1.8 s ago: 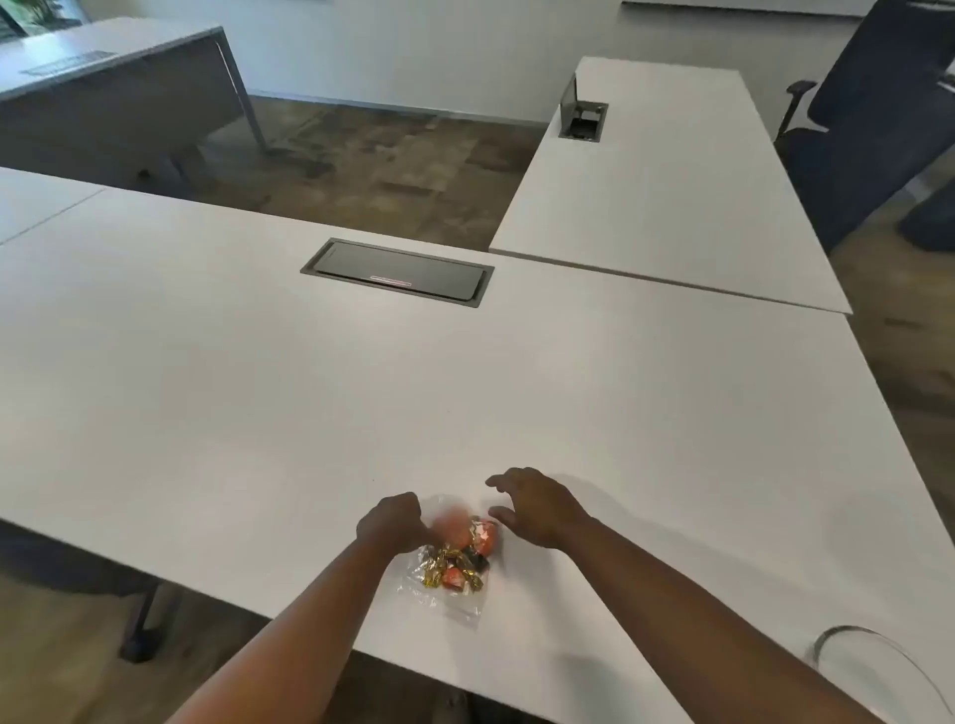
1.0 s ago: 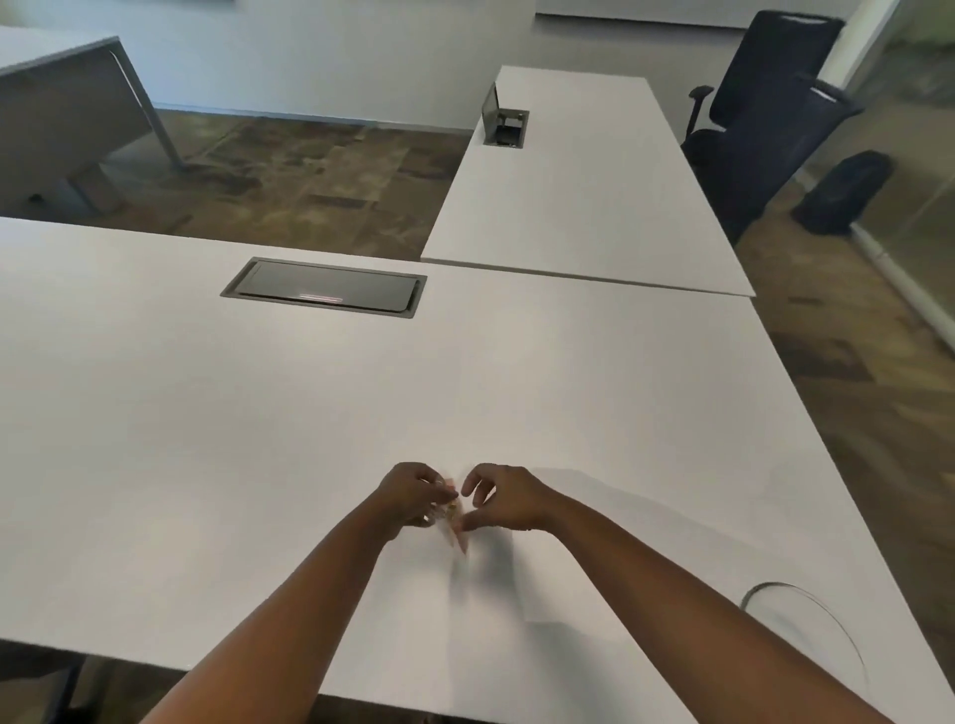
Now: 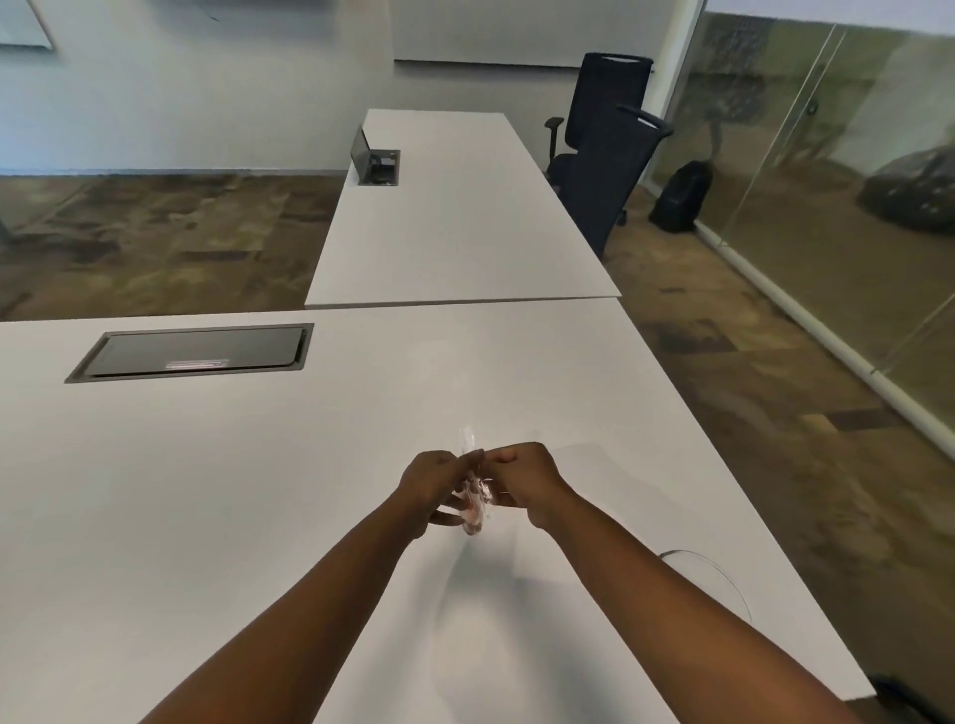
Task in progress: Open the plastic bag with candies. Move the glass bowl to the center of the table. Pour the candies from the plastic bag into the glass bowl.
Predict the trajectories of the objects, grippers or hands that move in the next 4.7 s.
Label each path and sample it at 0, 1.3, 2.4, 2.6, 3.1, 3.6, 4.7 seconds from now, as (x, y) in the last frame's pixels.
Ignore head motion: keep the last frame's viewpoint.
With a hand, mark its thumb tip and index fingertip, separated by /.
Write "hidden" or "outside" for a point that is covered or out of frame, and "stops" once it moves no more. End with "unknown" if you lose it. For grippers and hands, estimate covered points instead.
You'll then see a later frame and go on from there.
clear plastic bag: (473, 493) (478, 486) (487, 475) (486, 478) (479, 490) (465, 492) (494, 460)
glass bowl: (704, 591) (704, 591) (704, 591) (701, 597) (691, 613) (603, 573) (531, 541)
bunch of orange and gold wrapped candies: (473, 512) (479, 495) (486, 493) (481, 495) (475, 506) (461, 510) (499, 469)
left hand: (483, 447)/(473, 479) (483, 438)/(476, 470) (458, 448)/(457, 469) (467, 454)/(471, 476) (464, 466)/(467, 491) (449, 469)/(454, 490) (478, 432)/(495, 447)
right hand: (477, 472)/(468, 471) (476, 457)/(469, 464) (515, 448)/(511, 449) (510, 456)/(511, 453) (686, 584)/(665, 565) (626, 542)/(614, 544) (536, 468)/(526, 453)

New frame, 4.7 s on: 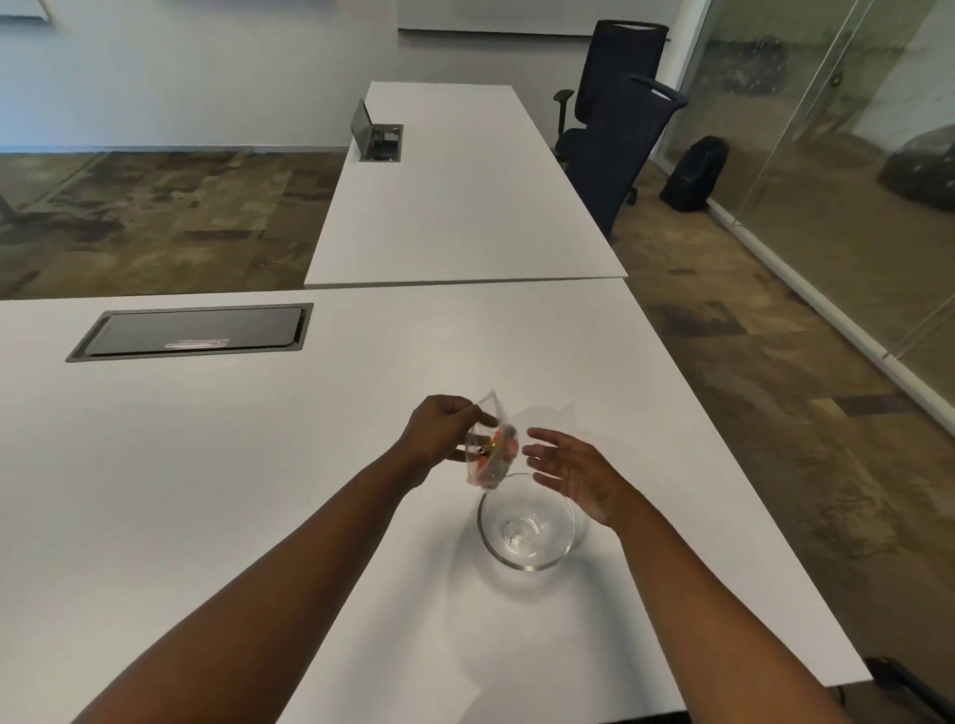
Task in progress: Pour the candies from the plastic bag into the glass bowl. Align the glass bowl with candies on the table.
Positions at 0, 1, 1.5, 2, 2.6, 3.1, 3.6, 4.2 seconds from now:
clear plastic bag: (489, 443) (539, 488) (531, 483) (527, 478) (513, 463) (423, 520) (433, 558) (443, 569)
bunch of orange and gold wrapped candies: (494, 452) (531, 510) (524, 515) (521, 518) (517, 536) stops
left hand: (473, 415)/(491, 430) (499, 490)/(502, 491) (488, 496)/(492, 500) (490, 497)/(487, 498) (504, 490)/(503, 473) (417, 531)/(422, 533) (426, 565)/(416, 580) (419, 504)/(400, 526)
right hand: (534, 451)/(523, 436) (554, 501)/(545, 482) (568, 487)/(551, 463) (561, 471)/(555, 457) (539, 450)/(532, 435) (551, 488)/(551, 477) (546, 520)/(549, 503) (556, 534)/(546, 503)

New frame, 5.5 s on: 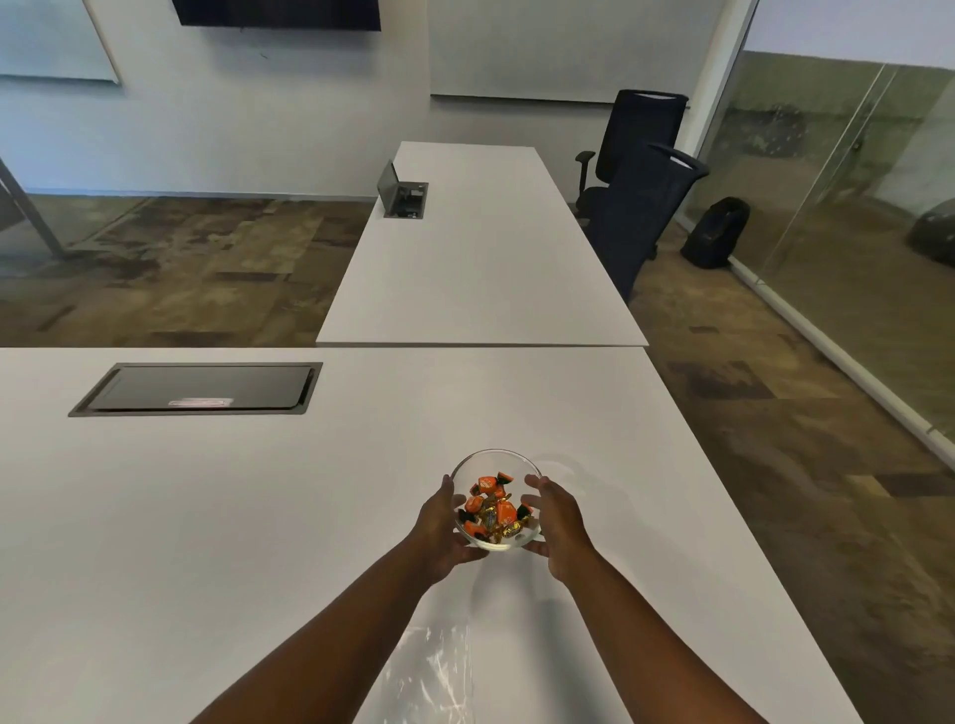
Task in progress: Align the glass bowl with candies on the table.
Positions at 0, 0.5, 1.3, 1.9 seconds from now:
glass bowl: (497, 500) (483, 442) (495, 448) (500, 453)
bunch of orange and gold wrapped candies: (492, 511) (480, 448) (492, 452) (496, 456)
left hand: (451, 480)/(469, 499) (447, 431)/(458, 440) (462, 440)/(470, 445) (465, 444)/(470, 442)
right hand: (537, 483)/(524, 482) (518, 437)/(511, 434) (531, 449)/(518, 441) (534, 453)/(524, 445)

